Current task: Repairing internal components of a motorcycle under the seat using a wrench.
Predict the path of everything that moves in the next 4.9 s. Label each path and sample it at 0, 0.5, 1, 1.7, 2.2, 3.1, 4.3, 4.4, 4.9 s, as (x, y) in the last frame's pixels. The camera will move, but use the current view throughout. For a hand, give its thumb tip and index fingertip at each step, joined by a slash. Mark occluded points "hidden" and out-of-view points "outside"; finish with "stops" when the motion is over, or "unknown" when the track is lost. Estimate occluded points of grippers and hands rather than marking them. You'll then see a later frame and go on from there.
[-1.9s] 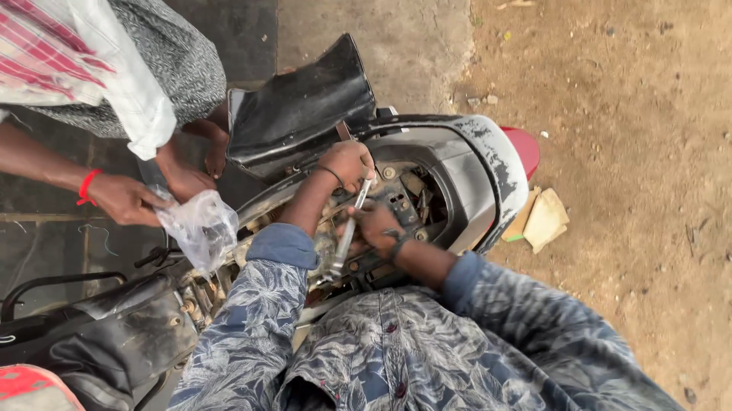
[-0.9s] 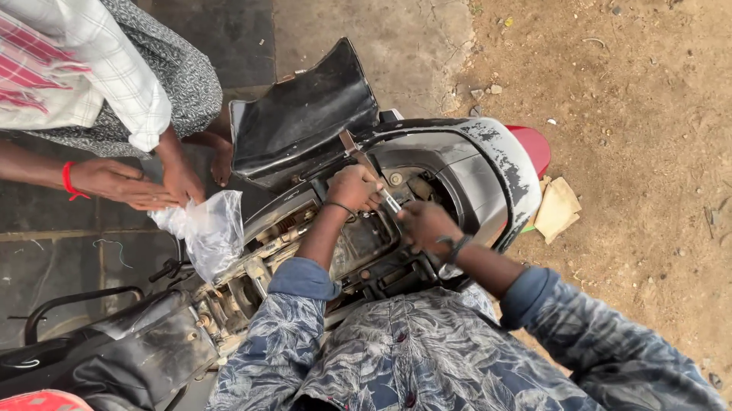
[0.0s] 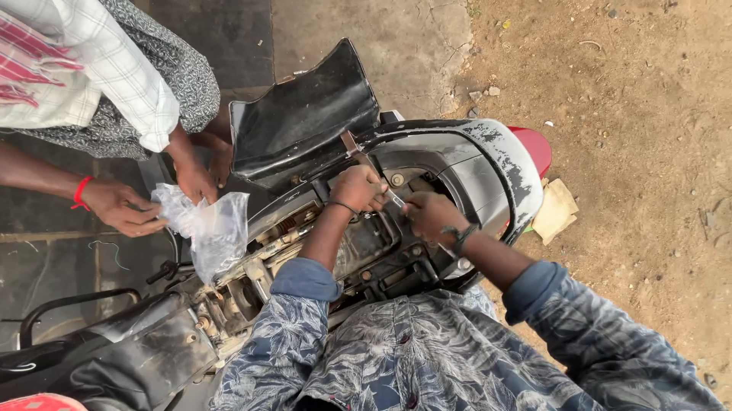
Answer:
silver ring wrench: (419, 220) (413, 220) (316, 215) (404, 211) (323, 217) (404, 229) (434, 221) (433, 222) (417, 233)
left hand: (386, 187)/(381, 190) (378, 186)/(376, 192) (375, 173)/(375, 171) (371, 183)/(368, 186) (386, 170)/(386, 167) (399, 178)/(394, 181) (397, 195)/(393, 199) (397, 195)/(393, 199) (399, 188)/(395, 190)
right hand: (405, 207)/(404, 216) (396, 210)/(398, 213) (324, 201)/(320, 208) (400, 209)/(406, 208) (325, 216)/(323, 209) (400, 245)/(402, 258) (443, 226)/(450, 238) (446, 234)/(452, 237) (415, 244)/(412, 234)

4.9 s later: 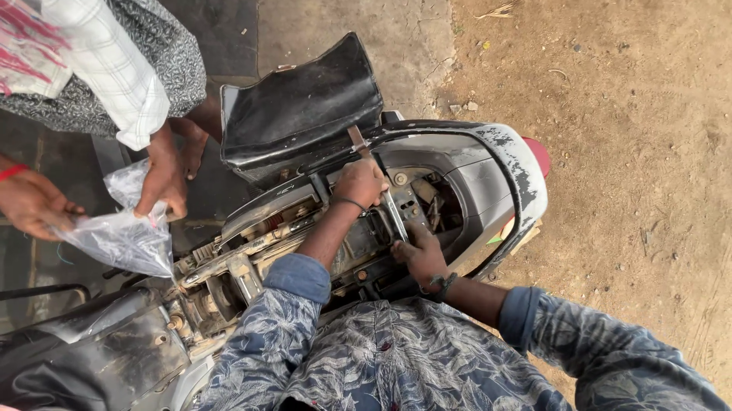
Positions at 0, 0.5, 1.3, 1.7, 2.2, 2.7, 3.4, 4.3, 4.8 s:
silver ring wrench: (400, 228) (406, 231) (395, 231) (396, 230) (372, 237) (349, 221) (354, 189) (338, 270) (318, 263)
left hand: (385, 183)/(381, 184) (316, 175)/(310, 181) (307, 187)/(302, 171) (310, 187)/(304, 170) (308, 200)/(293, 190) (319, 216)/(328, 219) (335, 233)/(330, 233) (332, 313)/(331, 313) (267, 246)/(267, 244)
right hand: (398, 240)/(395, 230) (394, 244)/(384, 260) (380, 227)/(360, 260) (379, 226)/(365, 260) (382, 214)/(360, 225) (365, 208)/(358, 223) (347, 228)/(346, 219) (332, 249)/(334, 272) (330, 264)/(325, 244)

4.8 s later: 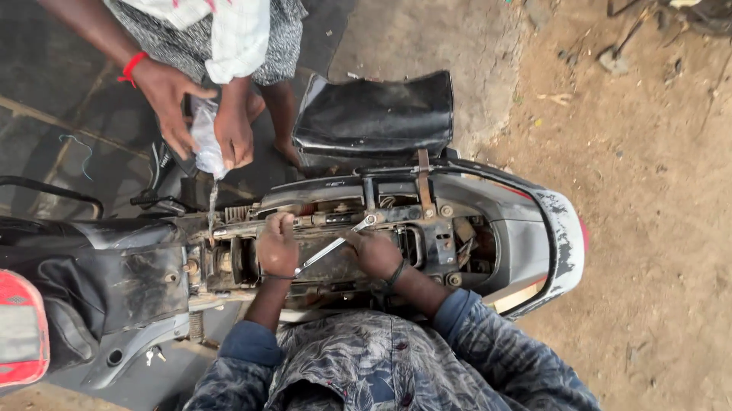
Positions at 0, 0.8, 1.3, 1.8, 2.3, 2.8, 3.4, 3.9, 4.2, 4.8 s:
silver ring wrench: (332, 247) (316, 218) (321, 208) (320, 204) (328, 227) (421, 282) (406, 273) (418, 219) (456, 210) (390, 242)
left hand: (291, 220)/(287, 219) (246, 204)/(254, 198) (240, 192)/(262, 192) (253, 165)/(263, 170) (312, 225)/(303, 227) (407, 312)/(416, 274) (373, 298)/(372, 279) (398, 184)/(388, 162) (472, 171)/(459, 167) (369, 234)/(364, 234)
right hand: (342, 250)/(340, 231) (367, 221)/(377, 209) (364, 215)/(371, 203) (364, 219)/(368, 206) (372, 230)/(371, 215) (463, 250)/(457, 238) (449, 255)/(449, 245) (428, 261)/(440, 241) (438, 226)/(450, 217) (427, 258)/(426, 247)

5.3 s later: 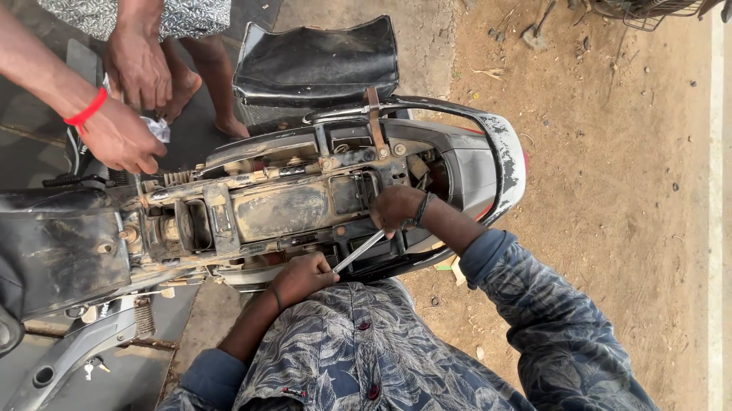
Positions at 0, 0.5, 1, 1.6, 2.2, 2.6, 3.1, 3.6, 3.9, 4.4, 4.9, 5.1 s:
silver ring wrench: (356, 253) (354, 251) (376, 164) (346, 168) (326, 244) (382, 172) (427, 191) (352, 213) (338, 241) (335, 232) (412, 167) (405, 175)
left hand: (336, 278)/(324, 276) (336, 285)/(332, 274) (301, 186)/(287, 178) (335, 231)/(326, 224) (221, 348)/(219, 347) (254, 365)/(251, 366) (264, 360)/(266, 361) (269, 362)/(266, 364) (270, 362)/(269, 365) (271, 364)/(272, 365) (278, 362)/(279, 364) (277, 360)/(277, 363)
right hand: (388, 238)/(383, 230) (384, 225)/(382, 219) (363, 162)/(366, 168) (349, 179)/(355, 186) (341, 250)/(342, 238) (373, 182)/(374, 189) (414, 197)/(411, 202) (362, 223)/(375, 225) (352, 250)/(358, 235) (351, 237)/(364, 234) (404, 176)/(401, 182) (396, 184)/(396, 189)

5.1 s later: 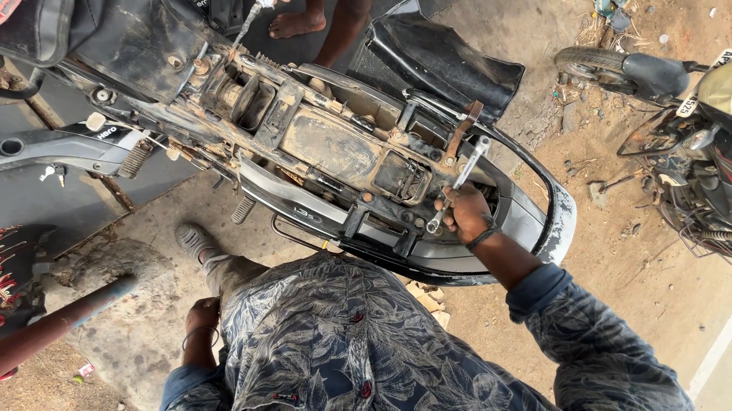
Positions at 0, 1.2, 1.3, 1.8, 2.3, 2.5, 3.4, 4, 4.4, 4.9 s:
silver ring wrench: (459, 184) (462, 183) (465, 183) (374, 197) (404, 167) (454, 180) (459, 153) (366, 228) (358, 236) (370, 228)
left hand: (219, 296)/(215, 299) (216, 291)/(215, 295) (220, 292)/(216, 296) (219, 284)/(216, 288) (218, 287)/(217, 293) (217, 285)/(215, 289) (219, 288)/(217, 293) (216, 283)/(214, 285) (254, 251)/(252, 248) (347, 240)/(336, 229)
right hand: (447, 187)/(443, 191) (450, 184)/(444, 191) (450, 186)/(445, 195) (384, 205)/(393, 207) (406, 177)/(401, 186) (443, 179)/(441, 192) (446, 160)/(440, 169) (383, 232)/(391, 226) (378, 239)/(376, 224) (440, 216)/(442, 202)

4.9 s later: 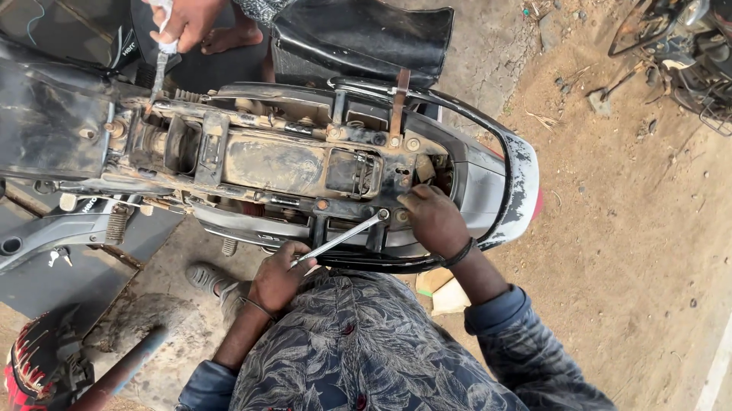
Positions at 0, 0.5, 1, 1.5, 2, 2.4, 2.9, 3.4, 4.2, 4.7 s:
silver ring wrench: (339, 240) (346, 251) (332, 213) (406, 164) (408, 168) (352, 191) (342, 238) (337, 210) (341, 237) (350, 237)
left hand: (316, 259)/(306, 249) (318, 287)/(310, 279) (288, 216)/(286, 199) (361, 206)/(361, 186) (389, 234)/(383, 203) (340, 222)/(335, 213) (186, 316)/(187, 322) (214, 281)/(211, 282) (322, 253)/(321, 241) (325, 258)/(326, 252)
right hand: (405, 211)/(403, 197) (390, 213)/(384, 213) (379, 223)/(383, 210) (389, 168)/(391, 172) (400, 177)/(402, 180) (363, 205)/(374, 194) (357, 237)/(352, 227) (357, 222)/(366, 215) (354, 237)/(353, 227) (412, 212)/(408, 207)

